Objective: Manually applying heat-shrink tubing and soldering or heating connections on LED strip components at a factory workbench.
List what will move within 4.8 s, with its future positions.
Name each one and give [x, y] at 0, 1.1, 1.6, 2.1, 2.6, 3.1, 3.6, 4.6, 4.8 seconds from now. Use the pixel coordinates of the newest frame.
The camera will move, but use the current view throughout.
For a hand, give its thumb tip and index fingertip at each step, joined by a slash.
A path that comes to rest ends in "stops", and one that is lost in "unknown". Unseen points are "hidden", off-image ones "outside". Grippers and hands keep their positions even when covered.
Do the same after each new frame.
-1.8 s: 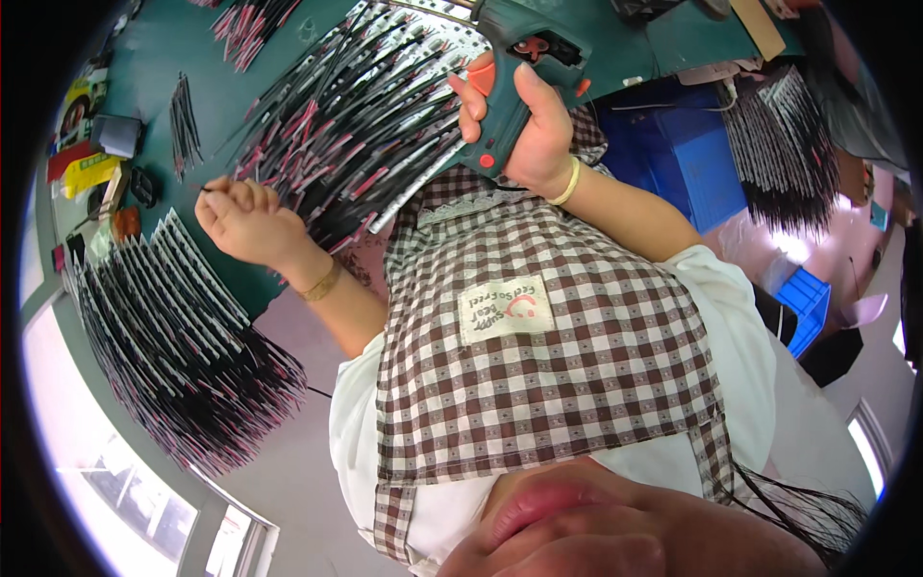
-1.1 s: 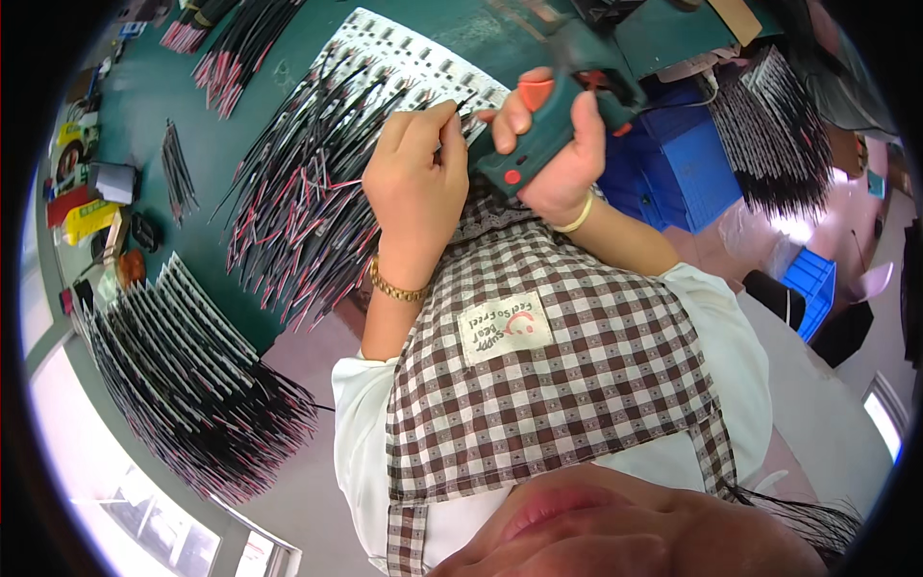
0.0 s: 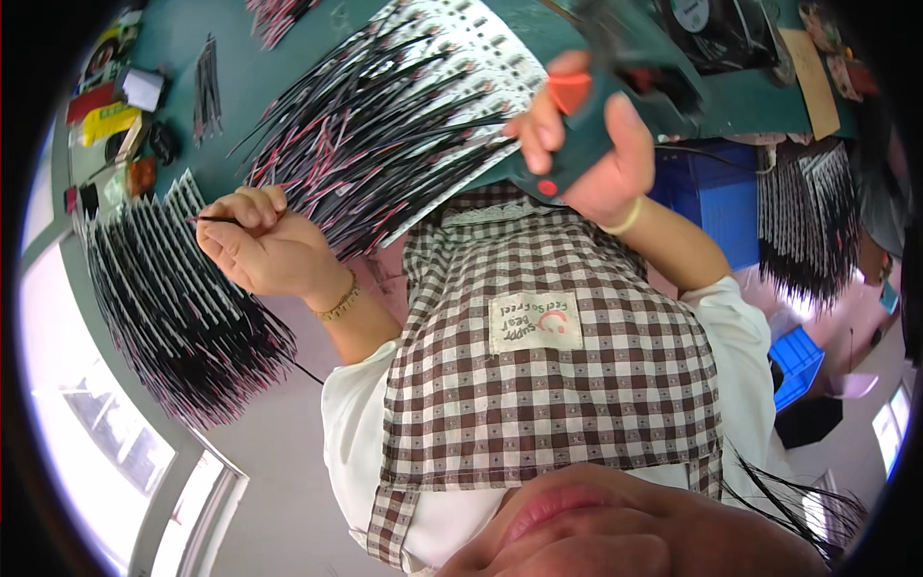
green soldering gun: [613, 50] [368, 56] [644, 64] [720, 125] [702, 111] [675, 156] [677, 150] [643, 170] [668, 171]
white circuit board panel with wires: [404, 115] [383, 142] [359, 57] [413, 44] stops
single black lead wire: [221, 219] hidden hidden hidden [536, 69] [547, 63] hidden hidden hidden
left hand: [201, 232]/[220, 208] [404, 246]/[371, 214] [247, 210]/[231, 195] [313, 228]/[295, 221] [552, 69]/[548, 69] [535, 72]/[538, 68] [539, 85]/[557, 74] [531, 89]/[547, 77] [529, 89]/[549, 77]
right hand: [628, 94]/[543, 65] [379, 15]/[324, 37] [645, 146]/[559, 96] [704, 174]/[671, 126] [689, 156]/[657, 118] [657, 206]/[646, 155] [657, 198]/[645, 152] [625, 214]/[626, 185] [644, 218]/[638, 171]

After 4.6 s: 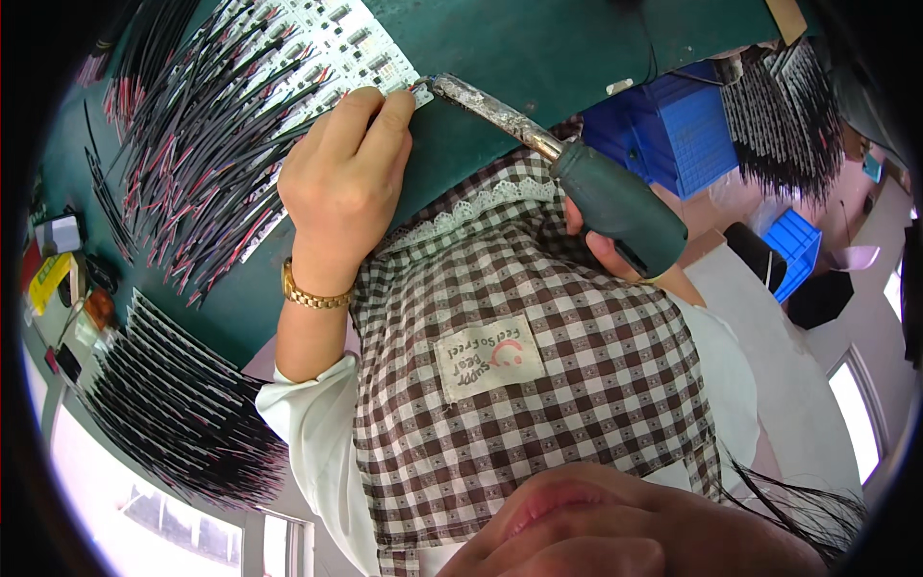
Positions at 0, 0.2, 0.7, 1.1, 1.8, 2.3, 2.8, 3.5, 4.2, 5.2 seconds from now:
green soldering gun: [584, 173] [619, 172] [598, 168] [590, 163] [606, 168] [592, 171] [630, 144] [551, 70] [141, 21] hidden
white circuit board panel with wires: [252, 115] [252, 115] [252, 115] [252, 115] [252, 115] [252, 115] [252, 115] [309, 167] [323, 184] [323, 184]
left hand: [395, 121]/[407, 100] [393, 122]/[411, 98] [382, 110]/[417, 88] [387, 109]/[418, 88] [385, 106]/[420, 88] [389, 116]/[415, 94] [317, 111]/[307, 74] [249, 229]/[222, 198] [45, 250]/[49, 270] unknown
right hand: [573, 240]/[567, 201] [600, 248]/[578, 181] [599, 244]/[576, 187] [590, 236]/[576, 191] [610, 236]/[586, 181] [594, 241]/[578, 209] [609, 216]/[589, 152] [591, 195]/[460, 141] [413, 459]/[180, 245] unknown

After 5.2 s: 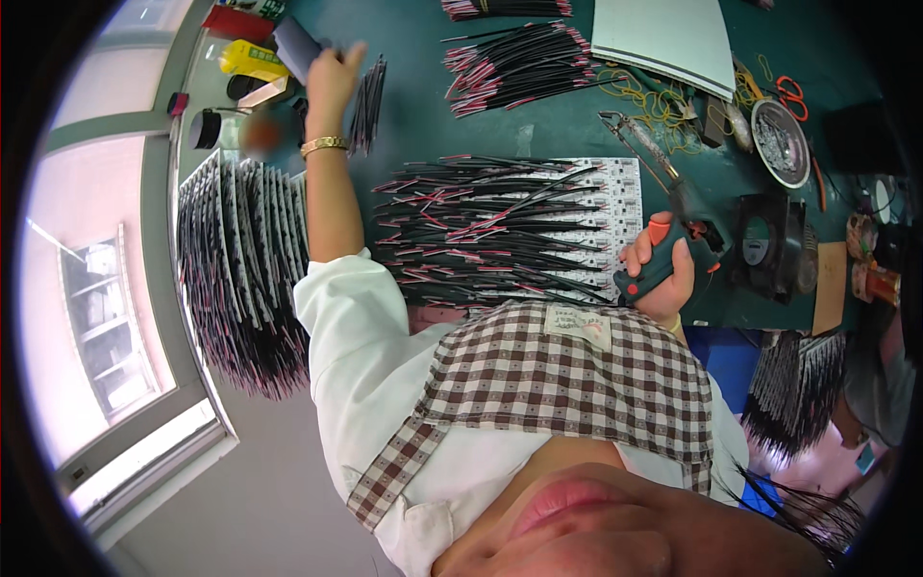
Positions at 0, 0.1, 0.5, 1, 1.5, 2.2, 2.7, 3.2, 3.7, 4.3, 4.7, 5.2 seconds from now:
green soldering gun: [688, 206] [689, 214] [699, 238] [693, 226] [721, 224] [741, 199] [704, 213] [681, 214] [699, 210] [685, 214] [705, 219] [721, 246]
small bunch of black lead wires: [368, 104] [368, 104] [343, 91] [359, 121] [413, 95] [583, 136] [580, 144] [586, 151] [592, 146] [592, 147] [592, 143] [490, 67]
left hand: [367, 47]/[341, 64] [389, 84]/[357, 92] [349, 95]/[336, 105] [344, 108]/[335, 107] [468, 112]/[461, 104] [647, 140]/[641, 130] [627, 137]/[622, 132] [622, 144]/[619, 139] [618, 148]/[613, 143] [619, 150]/[617, 145] [624, 155]/[621, 149] [619, 126]/[625, 114]
right hand: [682, 240]/[655, 216] [683, 247]/[655, 222] [692, 277]/[664, 251] [684, 260]/[663, 238] [725, 260]/[698, 237] [728, 230]/[715, 210] [683, 246]/[682, 232] [670, 251]/[671, 237] [689, 242]/[681, 221] [671, 244]/[667, 243] [691, 251]/[685, 228] [708, 282]/[699, 256]

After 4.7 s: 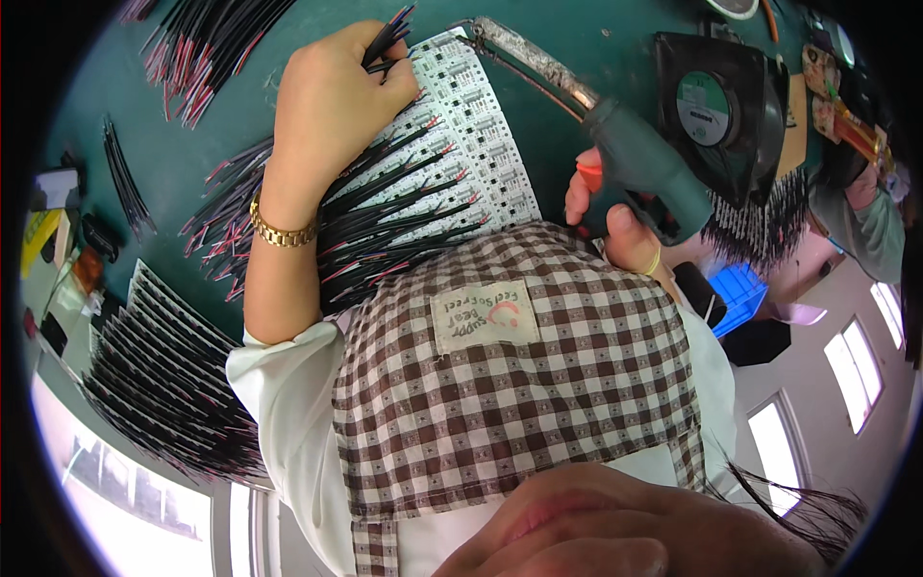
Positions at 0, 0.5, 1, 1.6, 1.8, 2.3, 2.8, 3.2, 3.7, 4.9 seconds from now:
green soldering gun: [617, 133] [661, 174] [647, 172] [605, 184] [593, 180] [578, 179] [602, 173] [580, 168] [630, 180] [574, 192]
small bunch of black lead wires: [384, 40] [226, 104] [255, 152] [391, 115] [406, 104] [406, 99] [410, 94] [427, 87] [439, 92] [440, 133]
left hand: [404, 67]/[395, 57] [282, 85]/[288, 32] [298, 114]/[291, 71] [419, 120]/[406, 101] [436, 110]/[414, 95] [438, 109]/[411, 94] [444, 103]/[420, 93] [460, 98]/[436, 86] [472, 104]/[448, 91] [467, 135]/[446, 127]
right hand: [607, 217]/[578, 155] [651, 256]/[618, 189] [634, 257]/[606, 192] [589, 258]/[573, 201] [577, 258]/[572, 202] [574, 251]/[569, 235] [593, 246]/[589, 192] [574, 244]/[575, 235] [615, 249]/[611, 201] [574, 266]/[560, 240]

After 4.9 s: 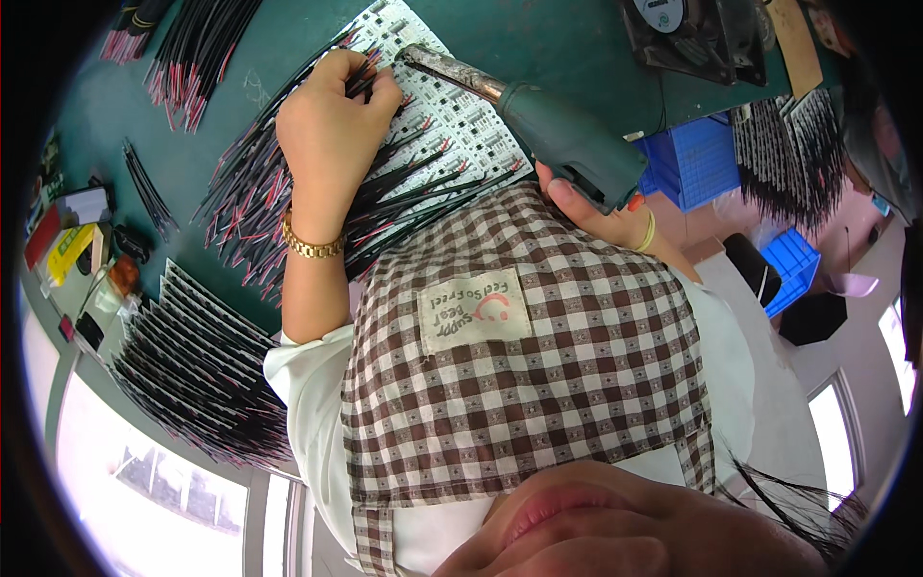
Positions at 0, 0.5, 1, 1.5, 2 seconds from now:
green soldering gun: [534, 115] [542, 119] [535, 123] [535, 123] [556, 104]
small bunch of black lead wires: [361, 78] [358, 82] [351, 72] [355, 76] [333, 74]
left hand: [386, 73]/[368, 72] [382, 79]/[363, 76] [378, 80]/[364, 79] [379, 76]/[366, 69] [353, 76]/[343, 65]
right hand: [547, 199]/[530, 172] [535, 193]/[527, 160] [546, 203]/[530, 158] [537, 193]/[537, 185] [554, 177]/[530, 139]

